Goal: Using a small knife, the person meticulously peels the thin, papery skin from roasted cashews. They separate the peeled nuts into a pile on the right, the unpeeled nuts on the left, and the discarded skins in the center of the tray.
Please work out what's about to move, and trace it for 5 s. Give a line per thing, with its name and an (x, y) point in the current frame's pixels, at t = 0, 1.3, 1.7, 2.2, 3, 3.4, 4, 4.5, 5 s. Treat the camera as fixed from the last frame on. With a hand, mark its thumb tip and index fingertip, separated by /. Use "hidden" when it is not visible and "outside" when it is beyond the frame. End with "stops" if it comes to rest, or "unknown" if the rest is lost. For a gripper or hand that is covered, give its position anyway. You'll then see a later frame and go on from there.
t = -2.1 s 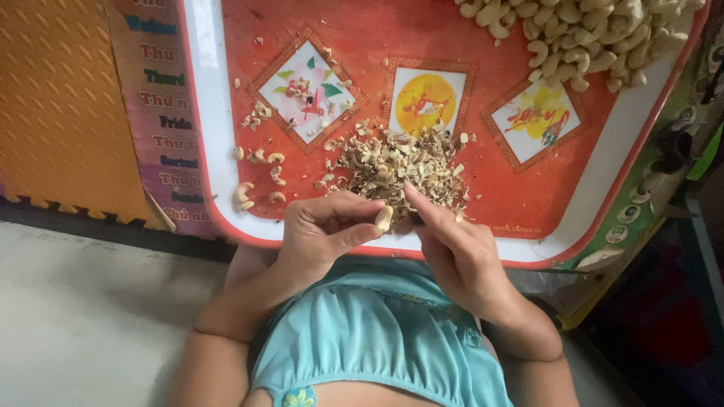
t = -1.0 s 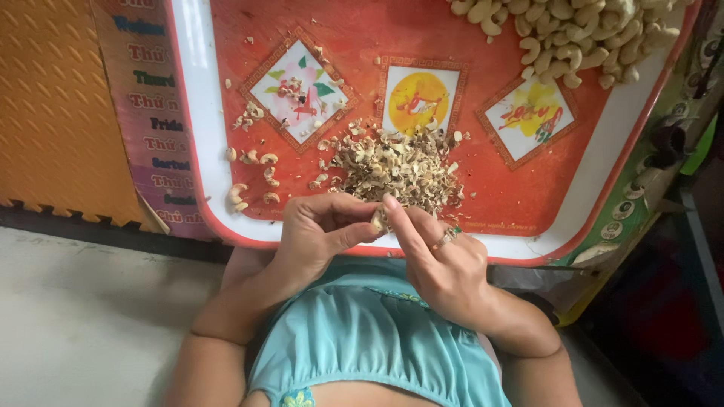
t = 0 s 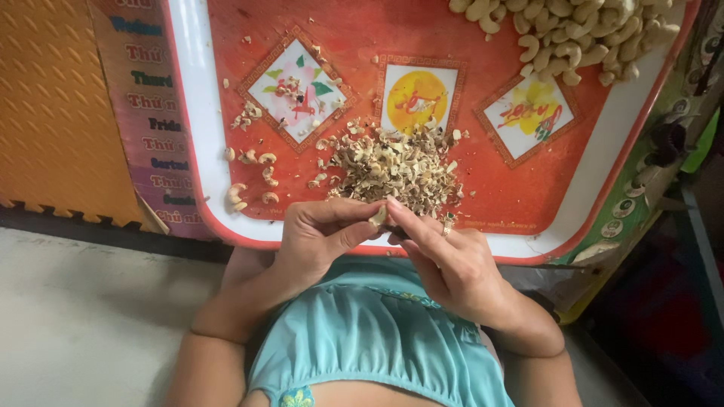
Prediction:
small dark-handled knife: (397, 232) (398, 235) (400, 239) (403, 244) (411, 242) (415, 240) (399, 243) stops
pale whole cashew: (379, 215) (377, 214) (372, 223) (377, 228) (377, 223) (378, 222) (381, 228) (382, 228) (381, 238)
left hand: (379, 235)/(382, 209) (380, 237)/(380, 200) (373, 246)/(374, 213) (373, 248)/(377, 213) (376, 246)/(381, 213) (370, 241)/(380, 204) (372, 242)/(386, 209) (371, 240)/(388, 209) (375, 249)/(395, 219)
right hand: (406, 246)/(385, 211) (405, 249)/(388, 214) (409, 250)/(384, 227) (410, 255)/(390, 228) (408, 247)/(383, 227) (421, 251)/(406, 208) (409, 254)/(388, 226) (402, 252)/(387, 220) (409, 248)/(388, 230)

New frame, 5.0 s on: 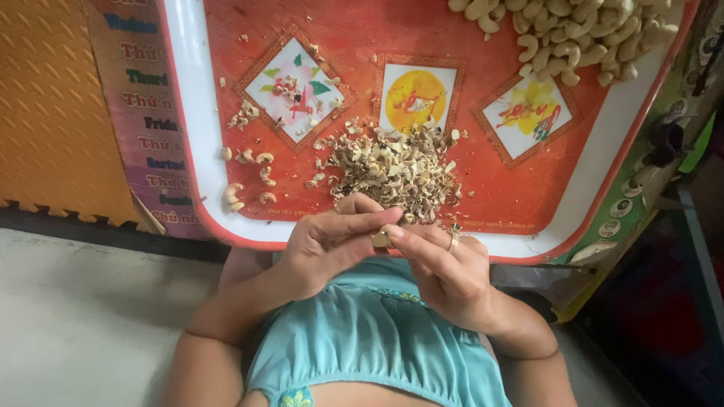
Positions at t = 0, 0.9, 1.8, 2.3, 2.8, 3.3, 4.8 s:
small dark-handled knife: (403, 240) (403, 242) (393, 250) (388, 255) (384, 262) hidden hidden
pale whole cashew: (380, 239) (368, 212) (374, 228) (371, 238) (368, 250) (371, 251) (370, 216)
left hand: (373, 249)/(394, 219) (367, 230)/(373, 196) (377, 253)/(381, 212) (375, 264)/(381, 217) (373, 276)/(383, 233) (378, 279)/(386, 235) (372, 234)/(369, 205)
right hand: (408, 248)/(387, 230) (406, 255)/(389, 217) (399, 252)/(374, 232) (398, 263)/(380, 236) (401, 272)/(377, 245) (400, 262)/(378, 241) (440, 239)/(432, 198)

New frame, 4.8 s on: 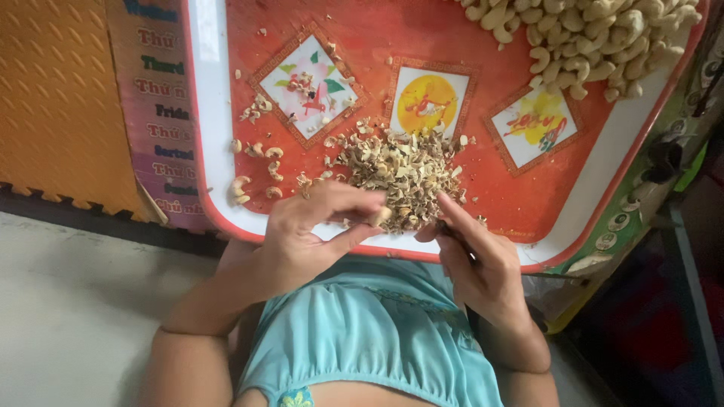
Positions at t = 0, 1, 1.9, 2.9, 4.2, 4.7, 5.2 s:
small dark-handled knife: hidden hidden hidden hidden (364, 250) (371, 246) (378, 253)
pale whole cashew: (381, 215) (465, 49) outside outside hidden hidden hidden
small cashew piece: (236, 146) (236, 146) (236, 146) hidden (339, 239) (352, 234) (359, 246)
left hand: (381, 234)/(380, 204) (456, 69)/(470, 51) outside (266, 169)/(267, 150) (342, 259)/(332, 235) (350, 244)/(346, 239) (338, 280)/(357, 265)
right hand: (447, 243)/(441, 201) (476, 234)/(474, 196) (483, 225)/(488, 183) (435, 240)/(429, 205) (378, 271)/(356, 235) (386, 262)/(362, 227) (396, 270)/(369, 239)

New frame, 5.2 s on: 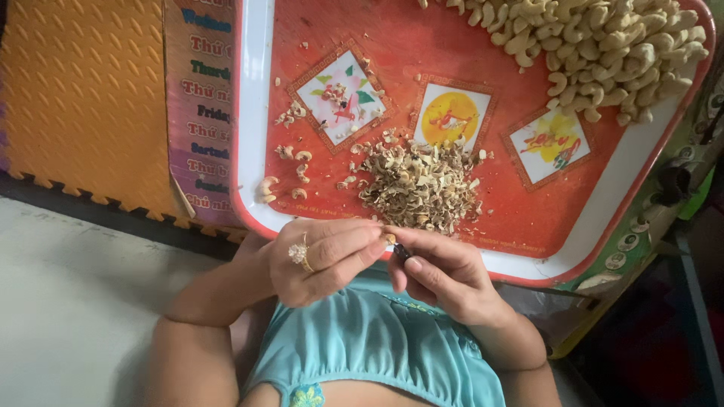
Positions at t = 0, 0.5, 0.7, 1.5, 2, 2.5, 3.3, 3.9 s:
small dark-handled knife: (400, 252) (401, 249) (402, 248) (404, 253) (455, 229) (422, 240) (401, 249) (416, 245)
unpeeled cashew: (303, 155) (303, 155) (303, 155) (303, 155) (303, 155) (332, 183) (387, 237) (397, 238)
left hand: (367, 270)/(385, 258) (385, 248)/(378, 238) (388, 249)/(377, 233) (372, 241)/(371, 231) (261, 171)/(277, 167) (327, 182)/(327, 181) (384, 256)/(379, 240) (394, 255)/(391, 233)
right hand: (416, 270)/(393, 238) (408, 267)/(395, 234) (413, 262)/(394, 232) (419, 270)/(392, 238) (462, 249)/(460, 207) (430, 256)/(415, 219) (414, 262)/(397, 232) (429, 261)/(406, 233)

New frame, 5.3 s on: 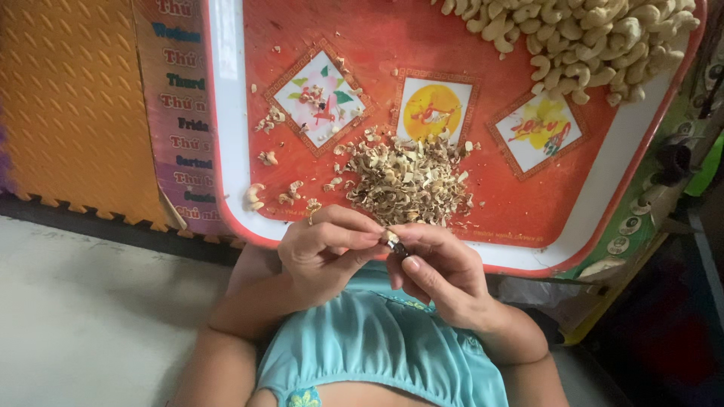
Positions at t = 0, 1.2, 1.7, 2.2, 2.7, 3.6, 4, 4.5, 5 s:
small dark-handled knife: (399, 250) (403, 239) (433, 221) (429, 232) (383, 249) (385, 229) (384, 220) (398, 224) (487, 214)
unpeeled cashew: (389, 239) (398, 227) hidden hidden hidden hidden hidden hidden hidden
unpeeled cashew: (268, 158) (268, 158) (268, 158) (302, 186) (343, 221) (366, 220) (365, 205) (388, 209) hidden
left hand: (388, 254)/(378, 247) (384, 237)/(386, 221) (390, 216)/(401, 201) (276, 164)/(272, 157) (326, 217)/(334, 214) (356, 242)/(362, 230) (356, 232)/(366, 223) (378, 228)/(382, 211) (269, 164)/(266, 134)
right hand: (411, 267)/(391, 233) (415, 252)/(401, 217) (437, 237)/(434, 190) (437, 251)/(427, 209) (391, 266)/(371, 223) (392, 248)/(379, 206) (395, 236)/(378, 202) (410, 237)/(394, 203) (467, 213)/(468, 175)

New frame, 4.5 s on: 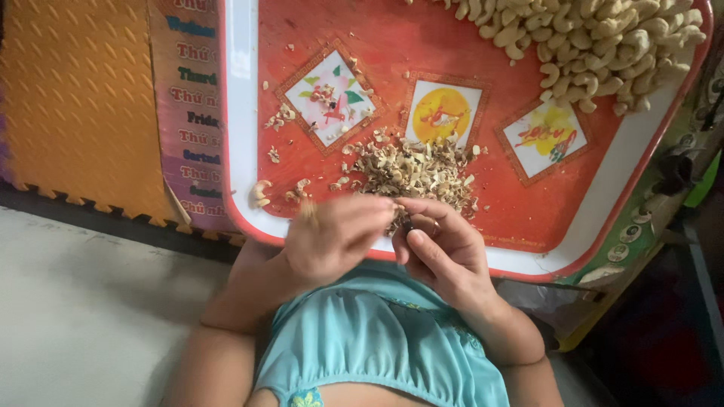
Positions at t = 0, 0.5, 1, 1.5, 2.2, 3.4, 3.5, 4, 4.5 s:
small dark-handled knife: (406, 226) (494, 219) (491, 217) (426, 226) (409, 249) (456, 246) (461, 237) (488, 232) (491, 244)
unpeeled cashew: (302, 188) (302, 188) (322, 192) (343, 197) (385, 237) (414, 231) (418, 231) hidden hidden
left hand: (387, 230)/(393, 212) (279, 161)/(278, 132) (269, 190)/(298, 155) (343, 210)/(340, 199) (380, 253)/(374, 229) (405, 244)/(405, 240) (401, 245)/(407, 240) (315, 216)/(331, 191) (283, 196)/(282, 195)
right hand: (417, 240)/(402, 205) (474, 218)/(476, 180) (484, 222)/(476, 195) (431, 242)/(417, 210) (417, 261)/(392, 232) (421, 242)/(419, 232) (427, 234)/(419, 229) (450, 215)/(454, 205) (462, 238)/(462, 220)

